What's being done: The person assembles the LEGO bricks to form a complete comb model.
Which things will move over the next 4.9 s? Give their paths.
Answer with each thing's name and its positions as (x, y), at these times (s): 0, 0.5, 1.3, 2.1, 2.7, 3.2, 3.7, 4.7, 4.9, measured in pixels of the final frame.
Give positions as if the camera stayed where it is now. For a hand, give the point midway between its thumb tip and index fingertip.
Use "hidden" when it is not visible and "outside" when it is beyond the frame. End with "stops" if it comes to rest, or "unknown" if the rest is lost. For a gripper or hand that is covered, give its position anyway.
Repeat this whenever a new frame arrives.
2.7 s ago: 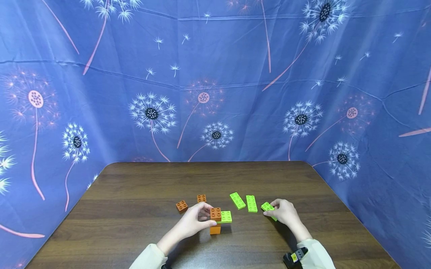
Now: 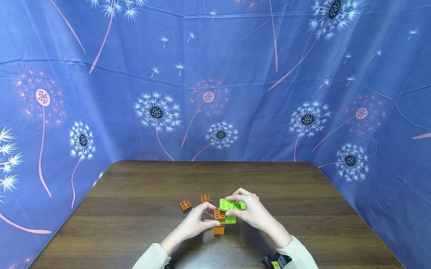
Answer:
lime green 2x4 LEGO plate: (230, 205) (227, 209) (225, 212) stops
right hand: (229, 208) (224, 212) (222, 215) (222, 216) stops

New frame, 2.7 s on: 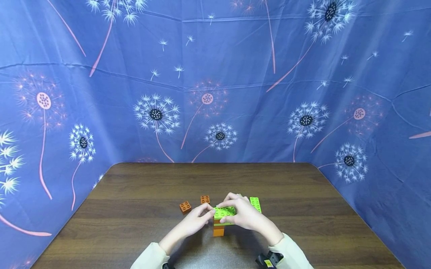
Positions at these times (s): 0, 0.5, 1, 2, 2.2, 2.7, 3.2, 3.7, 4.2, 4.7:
right hand: (221, 217) (222, 218) (222, 219) (222, 219) (221, 219) (220, 219) (221, 217) (225, 208) (227, 200) (222, 201)

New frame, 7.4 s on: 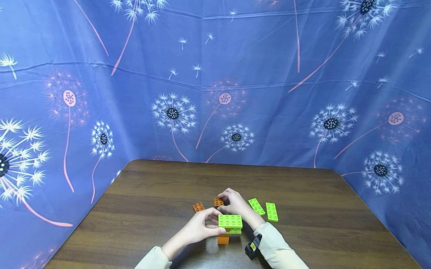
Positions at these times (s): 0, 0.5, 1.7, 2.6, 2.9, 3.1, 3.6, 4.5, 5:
orange 2x2 LEGO brick: (219, 203) (219, 204) (233, 197) (236, 202) (236, 206) (235, 208) (235, 211) stops
left hand: (227, 227) (228, 227) (232, 227) (235, 225) (236, 225) (236, 225) (236, 225) (237, 224) (236, 215)
right hand: (222, 204) (223, 207) (235, 198) (239, 204) (239, 209) (238, 211) (238, 214) stops

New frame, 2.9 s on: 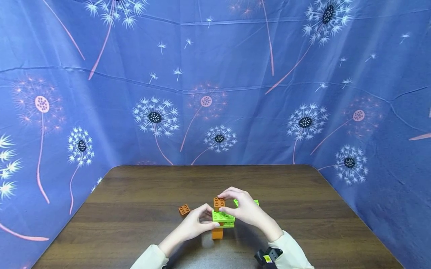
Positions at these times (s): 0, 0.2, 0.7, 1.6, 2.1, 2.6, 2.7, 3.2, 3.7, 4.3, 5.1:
orange 2x2 LEGO brick: (219, 203) (218, 205) (219, 208) stops
left hand: (221, 223) (220, 222) (220, 222) (222, 221) (220, 213) stops
right hand: (222, 206) (222, 208) (222, 211) (222, 213) (221, 214) (221, 215) (221, 215) (221, 215) (221, 215) (222, 215) (239, 199)

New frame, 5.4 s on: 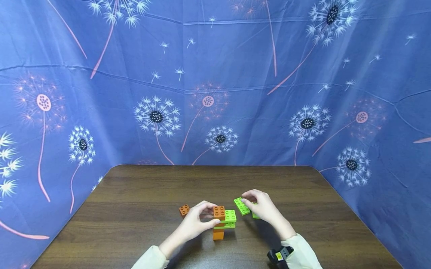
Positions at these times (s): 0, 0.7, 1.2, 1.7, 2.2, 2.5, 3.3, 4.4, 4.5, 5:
lime green 2x4 LEGO plate: (256, 211) (256, 211) (256, 209) (256, 208) (257, 207) (257, 207) (253, 202) (235, 198) (234, 199) (228, 206)
right hand: (246, 200) (254, 207) (256, 208) (260, 211) (262, 210) (262, 210) (258, 205) (237, 200) (236, 201) (230, 208)

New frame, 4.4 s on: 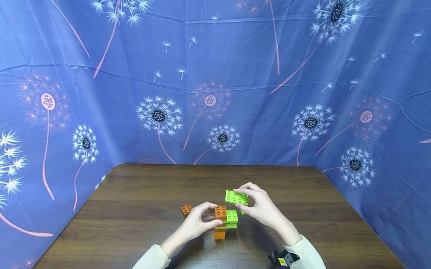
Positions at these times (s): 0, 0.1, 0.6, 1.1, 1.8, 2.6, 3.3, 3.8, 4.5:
lime green 2x4 LEGO plate: (236, 198) (236, 199) (230, 206) (228, 208) stops
right hand: (239, 200) (238, 201) (232, 208) (230, 210) stops

